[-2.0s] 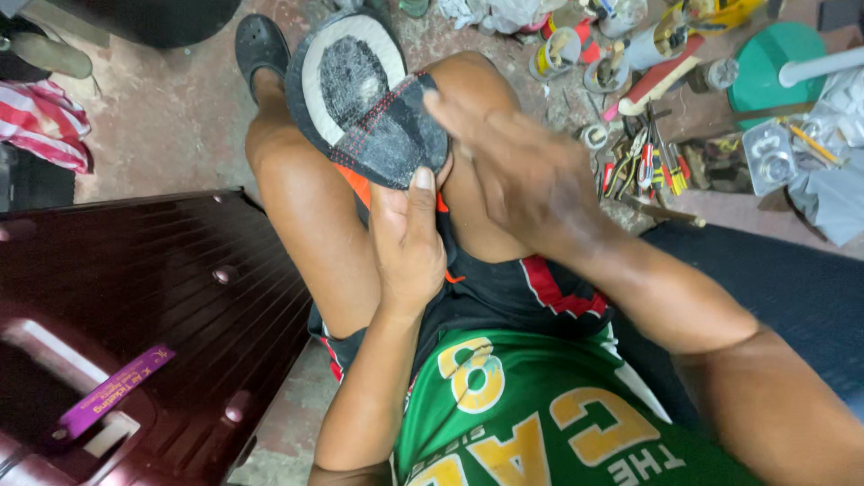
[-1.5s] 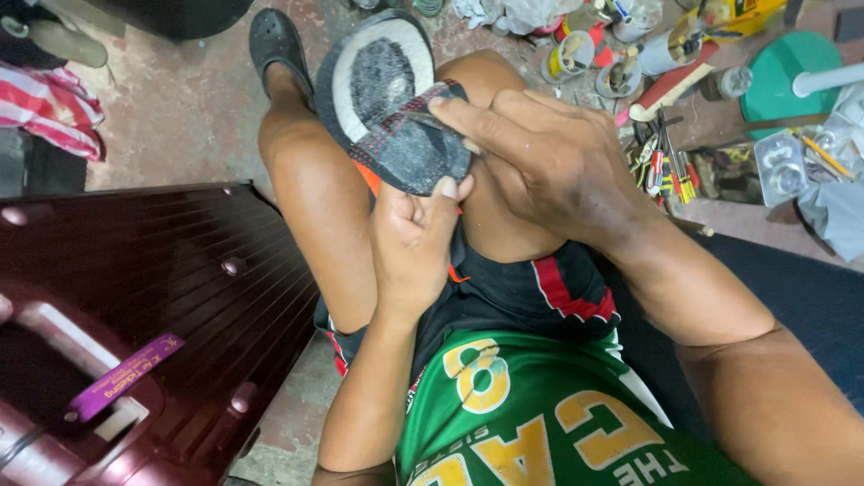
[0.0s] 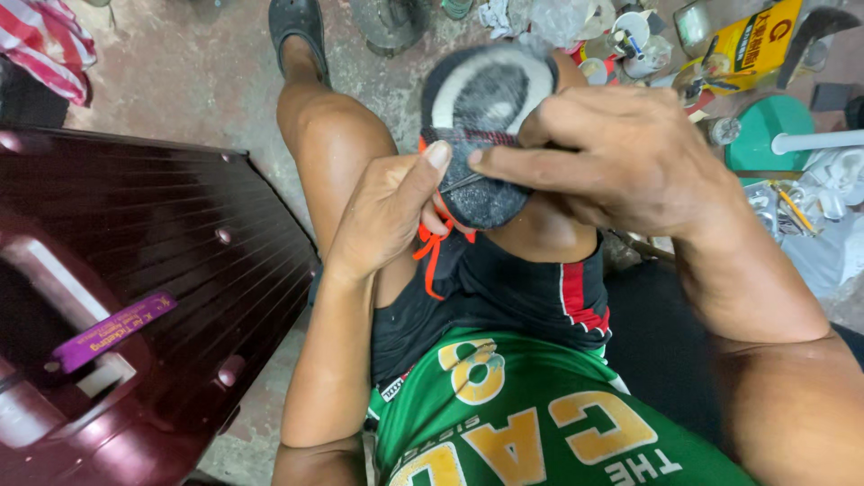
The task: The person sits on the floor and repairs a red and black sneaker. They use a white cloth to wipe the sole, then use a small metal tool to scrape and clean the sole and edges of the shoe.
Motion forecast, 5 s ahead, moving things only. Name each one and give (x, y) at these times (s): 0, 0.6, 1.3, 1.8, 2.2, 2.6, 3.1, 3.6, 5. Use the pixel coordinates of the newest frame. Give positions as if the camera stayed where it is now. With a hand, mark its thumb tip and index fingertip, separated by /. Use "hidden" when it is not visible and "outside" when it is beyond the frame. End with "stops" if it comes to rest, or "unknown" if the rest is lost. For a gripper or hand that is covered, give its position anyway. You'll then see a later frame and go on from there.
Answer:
small metal scraping tool: (467, 180) hidden hidden hidden hidden hidden (494, 196) (471, 208) hidden
left hand: (434, 155)/(457, 203) (443, 140)/(463, 191) (438, 143)/(463, 191) (442, 144)/(461, 201) (440, 141)/(456, 194) (434, 129)/(465, 177) (422, 131)/(457, 171) (432, 132)/(467, 165) (484, 202)/(481, 163)
right hand: (540, 183)/(484, 165) (539, 204)/(477, 186) (543, 201)/(482, 172) (532, 202)/(469, 173) (527, 206)/(475, 192) (540, 193)/(487, 172) (538, 203)/(484, 182) (522, 207)/(469, 187) (536, 198)/(468, 168)

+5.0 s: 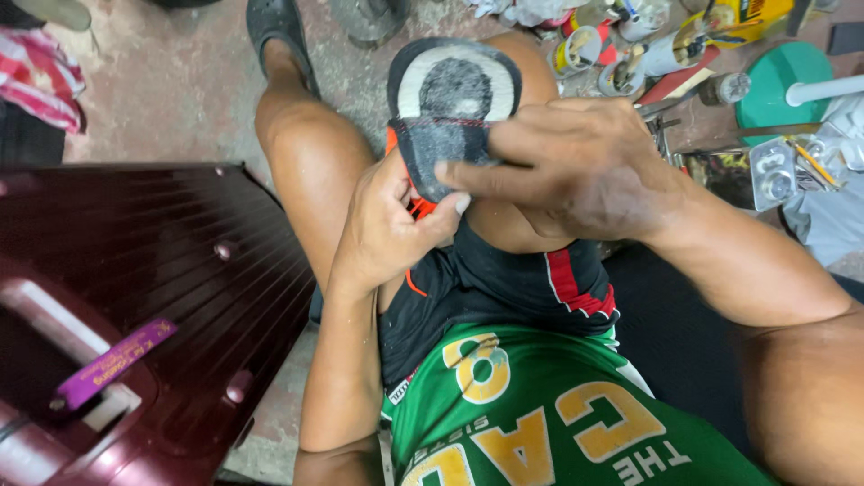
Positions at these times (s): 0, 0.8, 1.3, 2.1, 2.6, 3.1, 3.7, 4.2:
red and black sneaker: (448, 121) (444, 120) (442, 117) (436, 113) (436, 109) stops
left hand: (462, 197)/(455, 156) (465, 188)/(454, 146) (478, 169)/(458, 157) (463, 167)/(455, 126) (460, 160)/(455, 121) (456, 167)/(455, 124) (469, 163)/(456, 115) (465, 156)/(456, 120)
right hand: (514, 189)/(437, 166) (504, 174)/(433, 155) (490, 146)/(450, 110) (490, 164)/(433, 138) (493, 165)/(438, 136) (494, 173)/(436, 139) (504, 140)/(463, 113) (514, 166)/(452, 129)

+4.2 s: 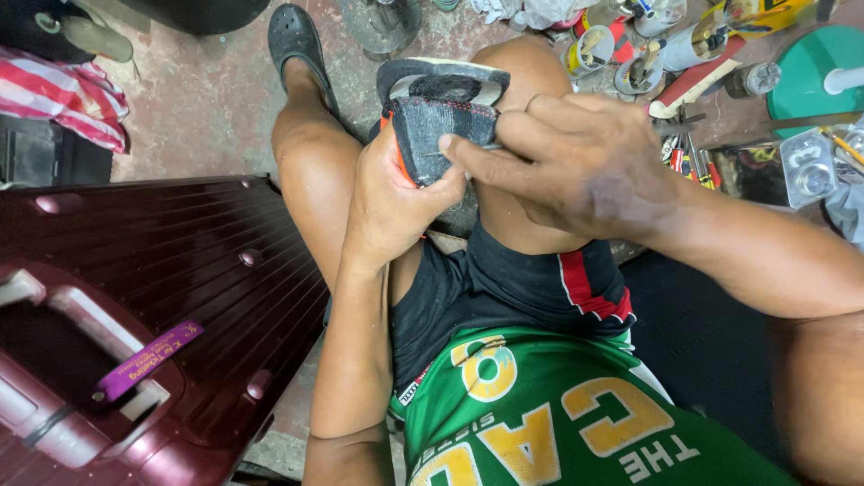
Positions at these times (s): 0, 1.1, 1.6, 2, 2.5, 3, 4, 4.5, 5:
left hand: (464, 164)/(454, 131) (461, 170)/(451, 137) (459, 167)/(451, 133) (454, 167)/(445, 130) (409, 148)/(428, 120) (385, 126)/(435, 152) (377, 114)/(423, 139) (375, 105)/(424, 140) (393, 124)/(424, 109)
right hand: (510, 172)/(445, 141) (507, 172)/(442, 144) (498, 164)/(435, 145) (497, 175)/(431, 149) (497, 155)/(443, 135) (494, 154)/(445, 123) (487, 184)/(444, 147) (497, 156)/(464, 136) (498, 174)/(462, 134)

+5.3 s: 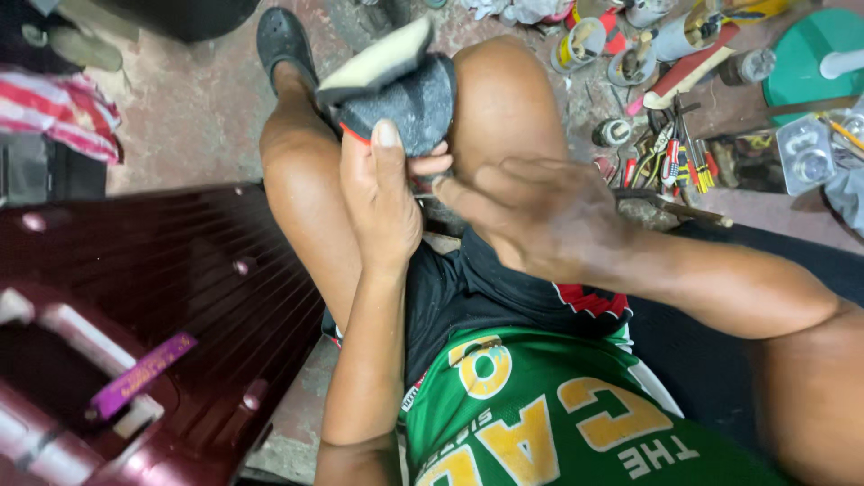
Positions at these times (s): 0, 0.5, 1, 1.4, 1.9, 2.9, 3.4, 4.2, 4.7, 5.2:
red and black sneaker: (396, 97) (426, 113) (424, 116) (425, 115) (423, 113) (408, 169) (407, 207) (354, 159) (351, 154) (351, 144)
small metal scraping tool: (429, 197) (495, 124) (466, 132) (472, 132) (480, 131) (499, 177) (505, 191) (446, 163) (438, 154) (442, 178)
left hand: (383, 126)/(400, 105) (452, 154)/(454, 136) (451, 152)/(456, 143) (453, 153)/(457, 137) (442, 151)/(451, 138) (419, 220)/(425, 193) (371, 255)/(419, 225) (402, 206)/(395, 175) (398, 189)/(390, 159) (385, 168)/(362, 129)
right hand: (487, 208)/(445, 167) (515, 142)/(511, 115) (503, 160)/(476, 118) (513, 158)/(479, 108) (507, 149)/(494, 119) (462, 199)/(452, 154) (464, 240)/(452, 168) (464, 168)/(477, 158) (450, 175)/(461, 162) (469, 195)/(471, 181)

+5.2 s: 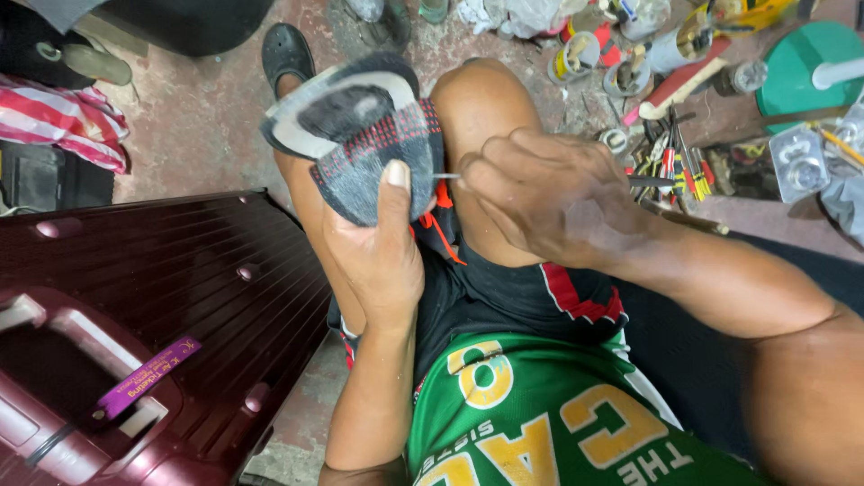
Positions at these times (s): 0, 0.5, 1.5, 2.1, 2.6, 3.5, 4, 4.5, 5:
red and black sneaker: (362, 142) (363, 139) (369, 138) (379, 149) (372, 159) (381, 152) (382, 145) (418, 146) (452, 144)
small metal scraping tool: (450, 175) (452, 171) (461, 153) (473, 157) (448, 142) (493, 164) (476, 147) (646, 25) (611, 165)
left hand: (394, 165)/(372, 127) (396, 165)/(363, 127) (392, 172)/(386, 131) (397, 181)/(383, 140) (398, 191)/(397, 160) (355, 187)/(412, 152) (430, 203)/(394, 180) (356, 152)/(316, 165) (430, 120)/(424, 107)
right hand: (475, 192)/(478, 178) (487, 202)/(479, 180) (479, 172)/(476, 148) (490, 178)/(500, 169) (467, 150)/(487, 142) (462, 206)/(443, 146) (436, 191)/(422, 150) (613, 51)/(591, 48) (606, 171)/(596, 171)

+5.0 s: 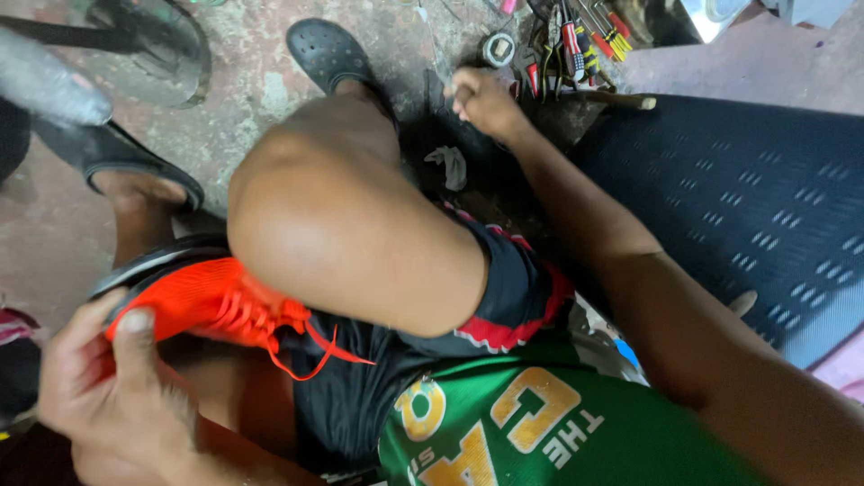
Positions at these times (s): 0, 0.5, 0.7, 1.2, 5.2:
red and black sneaker: (203, 297) (247, 214) (260, 202) (262, 180) (264, 189)
small metal scraping tool: (447, 81) (428, 116) (408, 119) (408, 119) hidden
small white cloth: (450, 166) (450, 166) (450, 166) (414, 164) (210, 79)
left hand: (140, 308)/(115, 300) (236, 208)/(222, 197) (247, 198)/(235, 188) (245, 165)/(229, 155) (229, 109)/(195, 101)
right hand: (448, 84)/(437, 90) (429, 116)/(428, 109) (415, 159)/(412, 144) (425, 171)/(431, 164) (263, 76)/(290, 81)

